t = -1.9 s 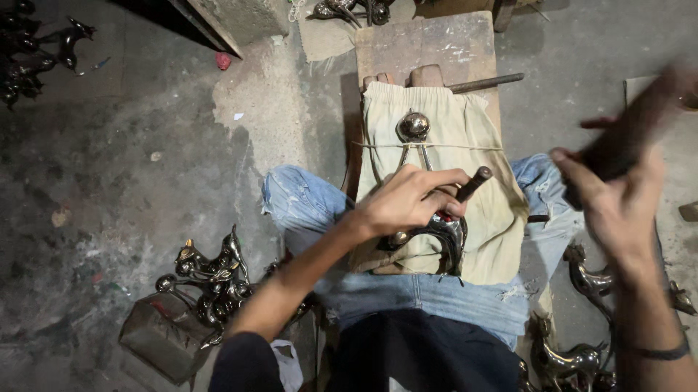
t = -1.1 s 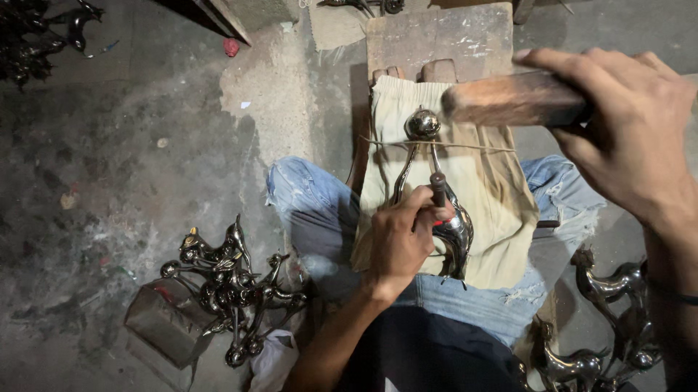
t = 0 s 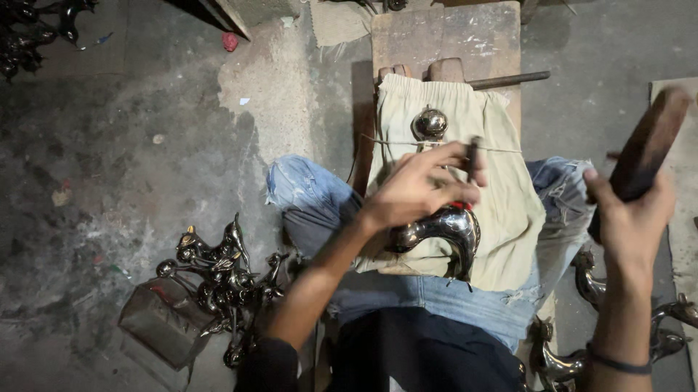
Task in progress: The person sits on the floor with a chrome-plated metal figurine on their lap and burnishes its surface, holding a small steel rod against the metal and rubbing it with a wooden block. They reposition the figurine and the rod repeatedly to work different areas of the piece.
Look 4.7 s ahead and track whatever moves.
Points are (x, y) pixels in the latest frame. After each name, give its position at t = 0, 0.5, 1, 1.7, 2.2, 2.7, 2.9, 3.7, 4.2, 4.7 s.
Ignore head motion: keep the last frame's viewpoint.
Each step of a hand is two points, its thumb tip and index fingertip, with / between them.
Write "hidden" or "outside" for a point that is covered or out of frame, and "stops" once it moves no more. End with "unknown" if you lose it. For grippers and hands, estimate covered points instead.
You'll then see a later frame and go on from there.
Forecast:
small steel rod: (472, 163) (512, 194) (515, 202) (517, 199) (507, 182) (477, 164) (441, 160) (425, 166) (435, 163) (450, 165)
dark wooden block: (641, 159) (629, 175) (619, 199) (651, 188) (642, 182) (566, 173) (606, 155) (484, 105) (458, 111) (498, 120)
left hand: (472, 192)/(479, 165) (486, 209)/(519, 197) (488, 202)/(531, 203) (488, 204)/(519, 200) (489, 197)/(511, 180) (471, 184)/(484, 154) (454, 179)/(451, 147) (444, 178)/(435, 178) (451, 181)/(440, 181) (457, 184)/(455, 178)
right hand: (586, 174)/(608, 165) (592, 198)/(620, 187) (586, 210)/(599, 187) (586, 201)/(634, 163) (587, 188)/(640, 147) (564, 204)/(576, 164) (562, 189)/(598, 186) (519, 116)/(520, 101) (515, 108)/(460, 81) (555, 134)/(517, 93)

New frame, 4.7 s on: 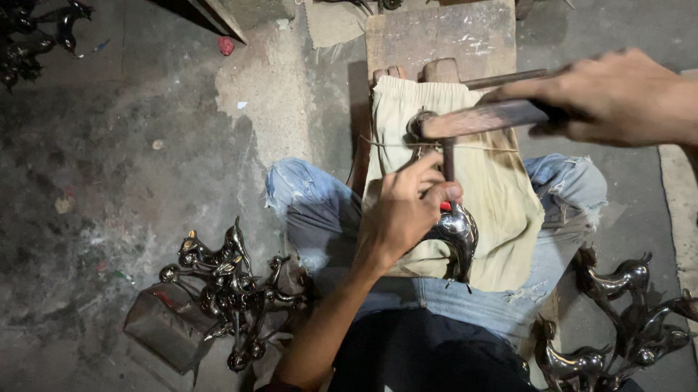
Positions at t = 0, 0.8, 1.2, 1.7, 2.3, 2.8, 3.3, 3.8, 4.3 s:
small steel rod: (448, 166) (474, 173) (395, 161) (440, 185) (521, 217) (519, 223) (520, 224) (522, 228) (525, 235)
dark wooden block: (496, 118) (575, 98) (646, 144) hidden hidden hidden hidden hidden hidden
left hand: (455, 184)/(453, 178) (456, 193)/(466, 177) (410, 177)/(409, 172) (446, 204)/(452, 166) (421, 201)/(428, 179) (411, 195)/(420, 180) stops
right hand: (554, 131)/(515, 90) (546, 135)/(567, 77) (593, 180)/(643, 157) (600, 195)/(602, 186) (492, 218)/(521, 205) (482, 224)/(500, 206) (483, 222)/(496, 208) (485, 223)/(495, 213) (489, 230)/(496, 225)

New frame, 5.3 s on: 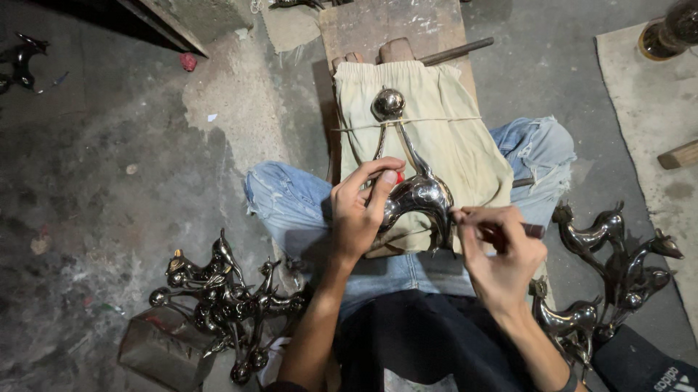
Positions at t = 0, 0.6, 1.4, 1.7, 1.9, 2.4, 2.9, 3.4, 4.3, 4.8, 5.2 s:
small steel rod: (502, 224) (501, 231) (502, 215) (476, 187) (433, 187) (397, 155) (415, 167) (436, 173) (413, 162) (382, 177) (375, 182)
dark wooden block: hidden hidden hidden hidden hidden hidden hidden (584, 198) (479, 132) (436, 86) (415, 118)
left hand: (391, 173)/(399, 163) (391, 172)/(399, 163) (384, 169)/(393, 158) (393, 194)/(398, 168) (405, 200)/(415, 156) (400, 186)/(414, 158) (410, 191)/(424, 165) (415, 198)/(436, 178) (402, 191)/(408, 161) (382, 188)/(378, 173) (387, 192)/(377, 186)
right hand: (464, 218)/(469, 215) (464, 228)/(471, 221) (474, 218)/(479, 203) (439, 204)/(462, 166) (415, 204)/(439, 152) (585, 144)/(575, 137) (487, 192)/(494, 172) (570, 190)/(581, 172) (491, 151)/(469, 100) (459, 128)/(412, 84) (448, 146)/(409, 89)

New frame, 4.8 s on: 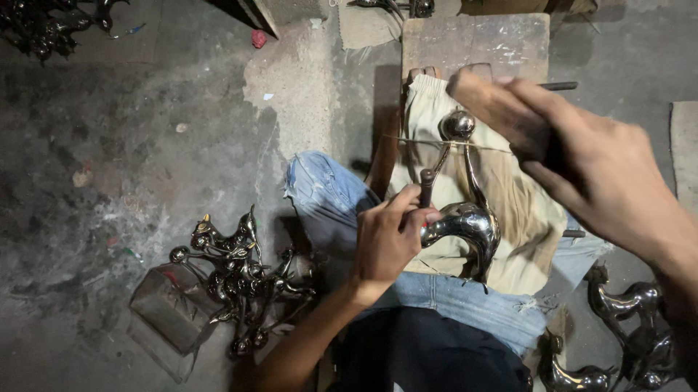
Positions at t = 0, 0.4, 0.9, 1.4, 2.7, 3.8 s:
small steel rod: (425, 193) (417, 196) (423, 193) (454, 190) (487, 220) (482, 230)
dark wooden block: (507, 118) (475, 143) (463, 155) (521, 167) (630, 274) (578, 276)
left hand: (422, 204)/(422, 188) (427, 208)/(418, 200) (419, 201)/(421, 193) (434, 204)/(446, 182) (461, 237)/(487, 230) (454, 233)/(485, 234)
right hand: (518, 164)/(484, 110) (502, 178)/(477, 115) (509, 163)/(464, 125) (542, 174)/(530, 120) (586, 265)/(600, 274) (527, 288)/(577, 265)

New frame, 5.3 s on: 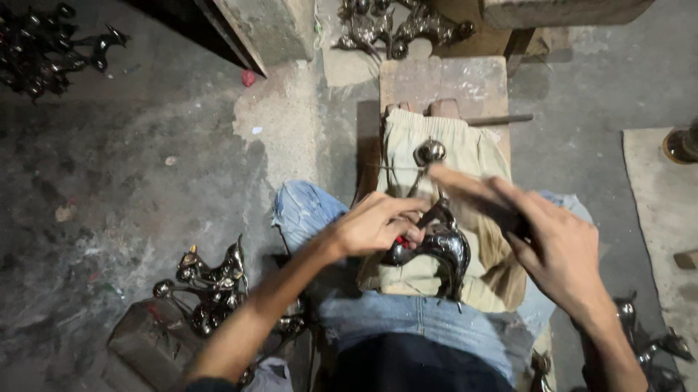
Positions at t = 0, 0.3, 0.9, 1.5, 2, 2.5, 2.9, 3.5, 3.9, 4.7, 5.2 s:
small steel rod: (430, 216) (417, 209) (394, 208) (374, 217) (366, 226) (397, 212) (412, 206) (423, 212) (433, 216) (445, 225) (456, 240)
dark wooden block: (482, 198) (477, 153) (414, 167) (373, 186) (352, 201) (428, 172) (486, 171) (484, 149) (497, 199) (570, 209) (570, 267)
left hand: (408, 223)/(430, 209) (399, 221)/(415, 204) (392, 223)/(400, 217) (376, 228)/(386, 226) (385, 233)/(380, 234) (406, 225)/(402, 214) (411, 224)/(408, 213) (410, 222)/(422, 207) (415, 227)/(431, 208) (432, 239)/(446, 215) (429, 242)/(457, 229)
right hand: (503, 234)/(500, 176) (484, 201)/(471, 150) (444, 182)/(414, 132) (422, 174)/(362, 152) (421, 168)/(351, 165) (467, 211)/(446, 148) (508, 203)/(504, 150) (494, 202)/(483, 147) (515, 234)/(512, 176) (531, 264)/(567, 203) (516, 288)/(560, 269)

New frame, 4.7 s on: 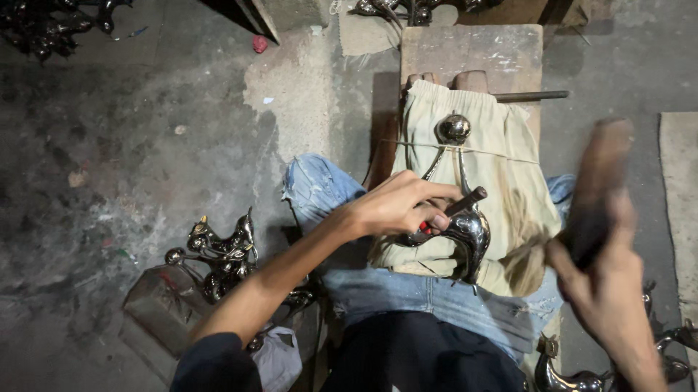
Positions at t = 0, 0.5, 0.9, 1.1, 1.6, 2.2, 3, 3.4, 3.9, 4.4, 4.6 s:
small steel rod: (460, 206) (471, 222) (473, 237) (472, 241) (430, 171) (400, 191) (426, 181) (438, 183) (455, 192) (471, 199) (478, 209)
dark wooden block: (597, 194) (588, 254) (570, 274) (552, 274) (619, 223) (455, 118) (467, 135) (534, 97) (515, 187) (572, 200) (579, 210)
left hand: (446, 219)/(463, 196) (443, 223)/(473, 211) (441, 239)/(478, 232) (443, 245)/(474, 241) (429, 195)/(435, 173) (417, 204)/(407, 200) (421, 189)/(426, 180) (431, 197)/(437, 183) (430, 206)/(448, 185) (450, 217)/(469, 192) (445, 215)/(477, 200)
right hand: (548, 249)/(594, 188) (529, 273)/(577, 256) (506, 290)/(574, 268) (503, 286)/(541, 275) (552, 244)/(617, 226) (485, 161)/(472, 108) (515, 158)/(484, 110) (526, 167)/(522, 99) (537, 220)/(532, 160) (550, 244)/(583, 185) (535, 250)/(579, 193)

